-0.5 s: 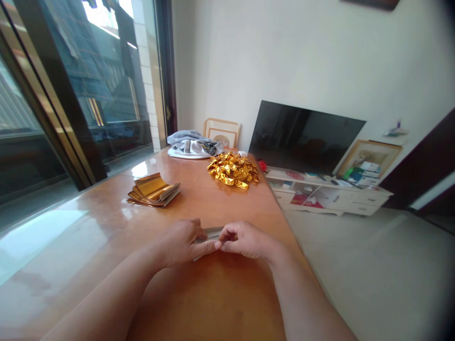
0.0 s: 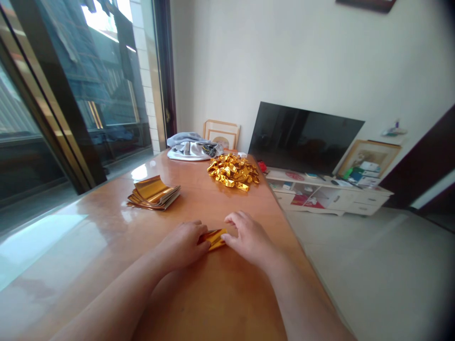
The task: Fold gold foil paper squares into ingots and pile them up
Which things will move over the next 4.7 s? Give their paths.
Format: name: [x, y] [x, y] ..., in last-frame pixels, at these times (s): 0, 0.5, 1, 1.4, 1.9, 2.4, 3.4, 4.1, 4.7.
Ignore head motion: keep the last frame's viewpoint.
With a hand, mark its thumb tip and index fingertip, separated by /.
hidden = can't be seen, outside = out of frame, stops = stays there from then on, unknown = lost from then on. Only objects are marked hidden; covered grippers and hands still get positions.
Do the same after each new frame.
left hand: [209, 242]/[204, 246] [204, 242]/[204, 239] [198, 245]/[201, 242] [196, 245]/[199, 242] [195, 245]/[198, 244] [191, 244]/[197, 239] [190, 242]/[194, 240] [188, 236]/[194, 238] [192, 242]/[194, 238]
right hand: [225, 237]/[225, 227] [219, 268]/[220, 255] [218, 269]/[217, 251] [212, 271]/[215, 245] [211, 276]/[213, 245] [209, 278]/[215, 243] unknown

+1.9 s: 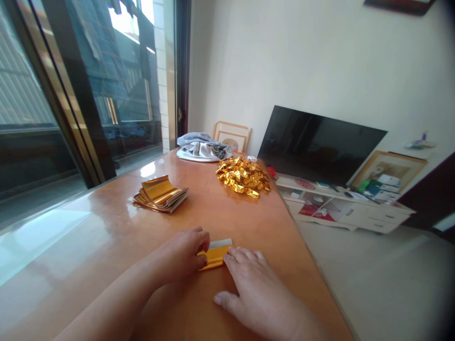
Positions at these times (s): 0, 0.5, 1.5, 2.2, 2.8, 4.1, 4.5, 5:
left hand: [201, 257]/[204, 256] [196, 254]/[203, 250] [195, 252]/[200, 250] [194, 245]/[200, 248] [198, 252]/[200, 247] [198, 253]/[200, 248] [198, 252]/[204, 249] [198, 253]/[205, 251]

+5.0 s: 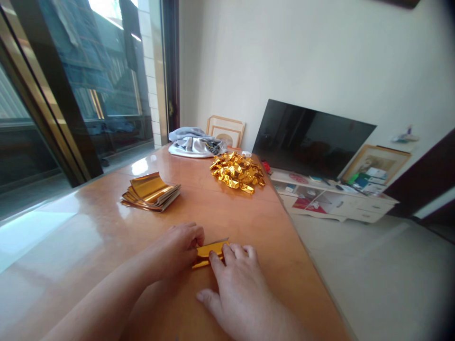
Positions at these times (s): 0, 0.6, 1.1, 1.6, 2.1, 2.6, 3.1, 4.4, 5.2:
gold foil paper sheet: [210, 253] [211, 253] [213, 252] [212, 253] [213, 253] [213, 254] [212, 251] [199, 260] [202, 251]
left hand: [191, 251]/[198, 249] [197, 257]/[199, 260] [199, 262]/[199, 258] [200, 262]/[199, 258] [201, 262]/[199, 257] [200, 262]/[200, 257] [200, 262]/[199, 257] [193, 253]/[198, 253] [186, 263]/[197, 257]
right hand: [198, 294]/[211, 263] [197, 294]/[213, 254] [200, 311]/[217, 254] [211, 318]/[219, 258] [197, 326]/[206, 267] [214, 289]/[218, 265] [196, 302]/[198, 277] [201, 274]/[201, 270] [205, 258]/[204, 262]

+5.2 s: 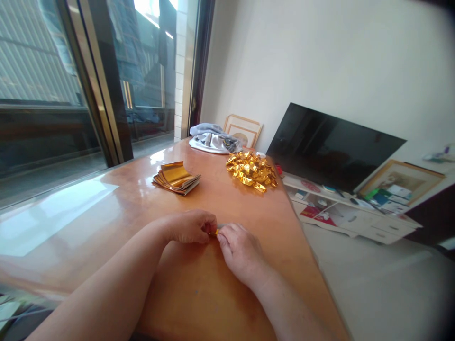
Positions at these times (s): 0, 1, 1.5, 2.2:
left hand: [205, 238]/[213, 236] [205, 232]/[209, 233] [211, 228]/[208, 233] [212, 228]/[208, 232]

